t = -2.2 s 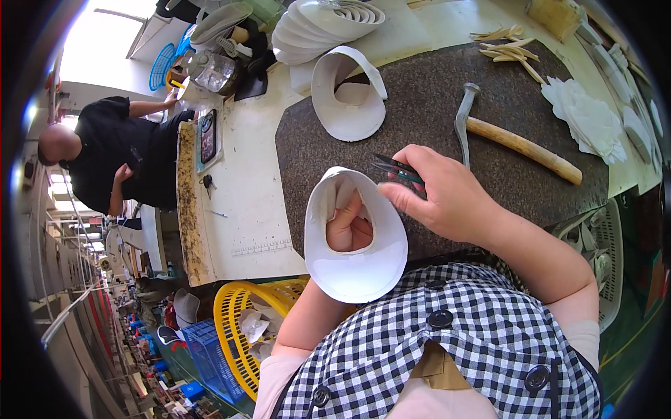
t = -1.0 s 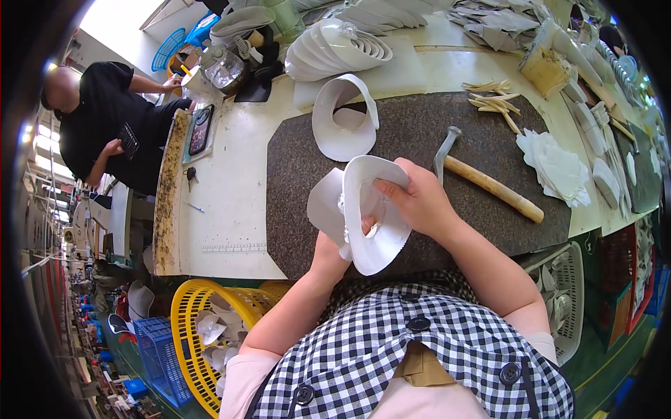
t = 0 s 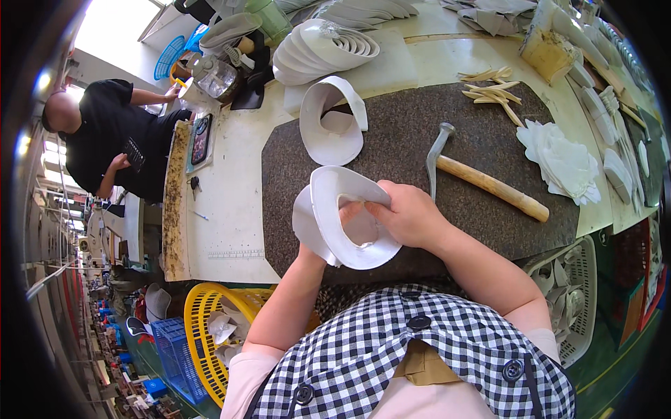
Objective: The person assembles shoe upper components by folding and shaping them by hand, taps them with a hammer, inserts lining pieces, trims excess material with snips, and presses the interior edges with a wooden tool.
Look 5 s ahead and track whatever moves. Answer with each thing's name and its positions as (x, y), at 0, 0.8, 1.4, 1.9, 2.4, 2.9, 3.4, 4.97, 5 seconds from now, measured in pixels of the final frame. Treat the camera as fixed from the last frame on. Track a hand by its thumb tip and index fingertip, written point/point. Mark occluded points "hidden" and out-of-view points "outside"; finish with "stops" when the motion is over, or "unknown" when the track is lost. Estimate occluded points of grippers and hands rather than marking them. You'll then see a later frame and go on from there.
white shoe upper: (345, 217) (340, 237) (339, 230) (362, 217) (358, 239) (356, 239) (395, 164) (388, 168) (388, 167)
dark green thread snips: hidden (384, 207) (384, 207) (406, 195) (398, 215) (399, 219) (445, 152) (441, 145) (441, 146)
left hand: (359, 207)/(349, 187) (360, 209)/(358, 204) (363, 212)/(366, 209) (370, 199)/(368, 192) (344, 220)/(348, 212) (350, 225)/(347, 219) (297, 208)/(298, 203) (303, 198)/(295, 194) (303, 197)/(295, 193)
right hand: (371, 205)/(375, 203) (365, 216)/(376, 205) (366, 219)/(373, 208) (382, 200)/(391, 193) (380, 217)/(376, 210) (382, 224)/(378, 215) (421, 167)/(422, 157) (429, 155)/(430, 151) (427, 157)/(429, 152)

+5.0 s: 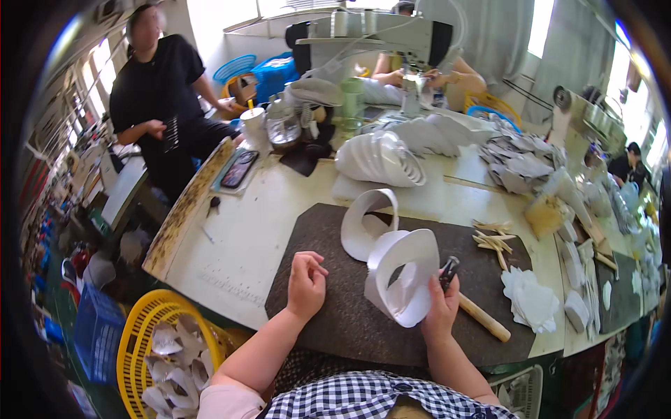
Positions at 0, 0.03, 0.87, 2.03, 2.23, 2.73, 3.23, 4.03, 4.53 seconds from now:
white shoe upper: (403, 277) (403, 276) (390, 278) (613, 355) (559, 277) (411, 264) (407, 264) (389, 283) (378, 292)
dark green thread snips: (449, 272) (449, 273) (439, 279) hidden hidden (449, 252) (445, 251) (429, 267) (423, 276)
left hand: (317, 271)/(314, 265) (317, 271)/(314, 264) (310, 268)/(309, 259) (328, 269)/(329, 263) (327, 267)/(328, 261) (335, 271)/(338, 266) (333, 270)/(337, 266) (340, 264)/(356, 268) (343, 276)/(353, 275)
right hand: (437, 277)/(439, 274) (436, 278)/(437, 275) (422, 281)/(425, 277) (607, 392)/(611, 383) (573, 300)/(574, 289) (438, 257)/(437, 253) (434, 256)/(432, 254) (415, 271)/(418, 267) (406, 279)/(411, 277)

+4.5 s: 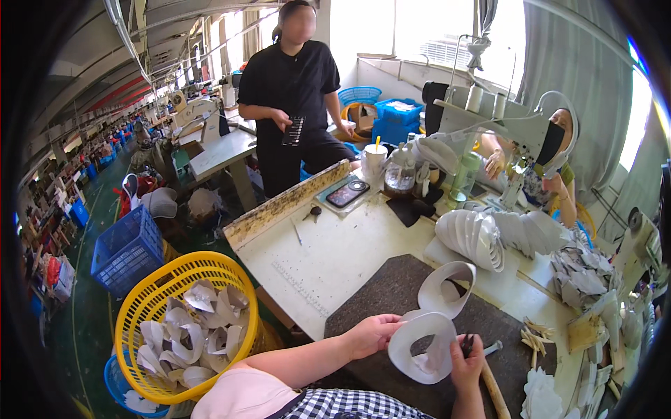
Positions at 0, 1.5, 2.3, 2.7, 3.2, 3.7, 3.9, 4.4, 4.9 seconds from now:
white shoe upper: (423, 346) (386, 341) (395, 325) (381, 335) (378, 337) (368, 346) (372, 355) (379, 363) (374, 369)
dark green thread snips: (468, 345) (512, 310) (509, 304) stops
left hand: (400, 321)/(407, 323) (368, 312)/(368, 324) (377, 287)/(386, 301) (357, 311)/(359, 324) (356, 306)/(358, 321) (383, 336)/(380, 343) (388, 344)/(394, 361) (383, 348)/(388, 347) (358, 311)/(359, 318)
right hand: (450, 343)/(455, 343) (501, 311)/(512, 305) (398, 362)/(396, 350) (395, 361)/(394, 344) (394, 362)/(389, 345) (401, 369)/(400, 364) (407, 378)/(401, 372) (405, 385)/(400, 373) (398, 391)/(396, 375)

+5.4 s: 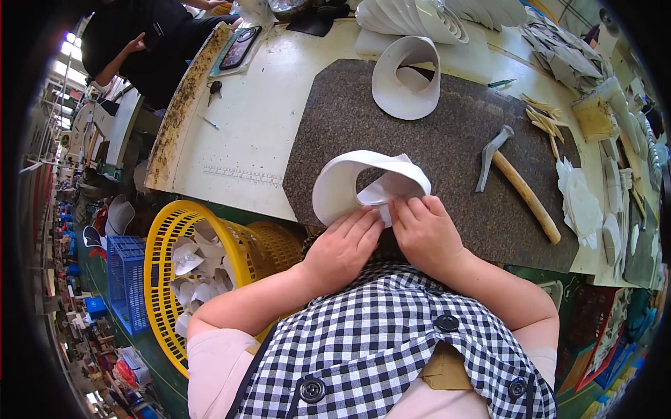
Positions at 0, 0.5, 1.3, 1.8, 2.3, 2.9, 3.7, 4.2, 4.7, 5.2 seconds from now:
white shoe upper: (370, 189) (370, 189) (435, 156) (441, 158) (428, 152) (429, 161) (413, 155) (405, 156) (410, 113) (413, 135)
left hand: (373, 247)/(383, 224) (380, 246)/(386, 218) (429, 178)/(422, 157) (424, 179)/(424, 171) (415, 186)/(413, 178) (417, 200)/(417, 187) (410, 169)/(410, 155) (379, 111)/(386, 116) (398, 173)/(411, 160) (391, 187)/(399, 168)
right hand: (402, 229)/(398, 204) (415, 227)/(410, 206) (428, 200)/(428, 181) (425, 192)/(427, 172) (435, 180)/(432, 169) (434, 190)/(432, 176) (409, 223)/(425, 190) (405, 216)/(390, 200) (410, 184)/(409, 173) (417, 187)/(415, 164)

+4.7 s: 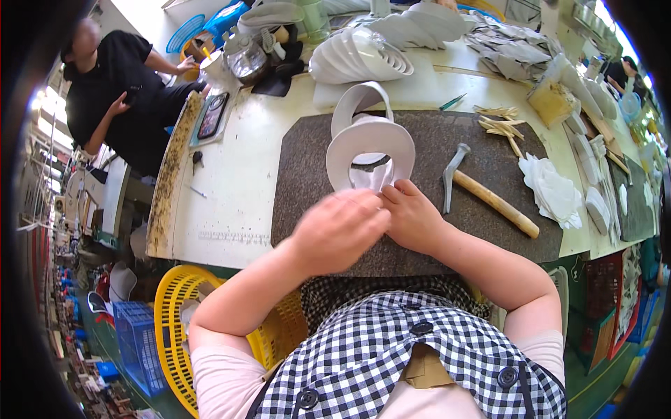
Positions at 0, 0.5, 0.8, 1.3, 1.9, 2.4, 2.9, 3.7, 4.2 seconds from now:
white shoe upper: (370, 157) (377, 176) (376, 175) (349, 194) (341, 188) (354, 171) (352, 170) (331, 156) (331, 156)
bunch of tan strips: (502, 128) (502, 128) (502, 128) (502, 128) (502, 128) (502, 128) (481, 129) (485, 128) (473, 133)
left hand: (365, 218)/(373, 204) (366, 228)/(370, 210) (368, 223)/(370, 207) (363, 235)/(363, 219) (356, 232)/(363, 216) (359, 223)/(368, 210) (358, 222)/(367, 210) (480, 137)/(471, 116) (456, 106)/(461, 111)
right hand: (382, 222)/(380, 213) (390, 223)/(383, 203) (388, 221)/(384, 203) (380, 236)/(372, 212) (382, 237)/(367, 221) (508, 150)/(513, 143) (485, 139)/(482, 125) (483, 140)/(491, 131) (508, 135)/(515, 130)

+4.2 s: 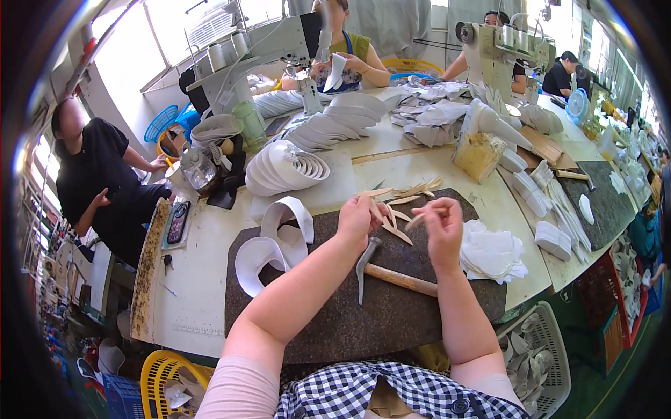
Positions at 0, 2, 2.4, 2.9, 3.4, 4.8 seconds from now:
white shoe upper: (262, 265) (262, 265) (262, 265) (270, 270) (313, 280) (324, 278)
single tan strip: (415, 221) (393, 225) (381, 231) (402, 220) (375, 253) hidden
left hand: (372, 197)/(378, 201) (378, 212)/(374, 207) (320, 227)/(316, 218) (292, 311)/(288, 299) (311, 329)/(314, 311) (313, 333)/(314, 313)
right hand: (422, 212)/(429, 205) (397, 229)/(395, 223) (392, 236)/(389, 233) (402, 226)/(400, 220) (371, 260)/(364, 254) (318, 298)/(324, 299)

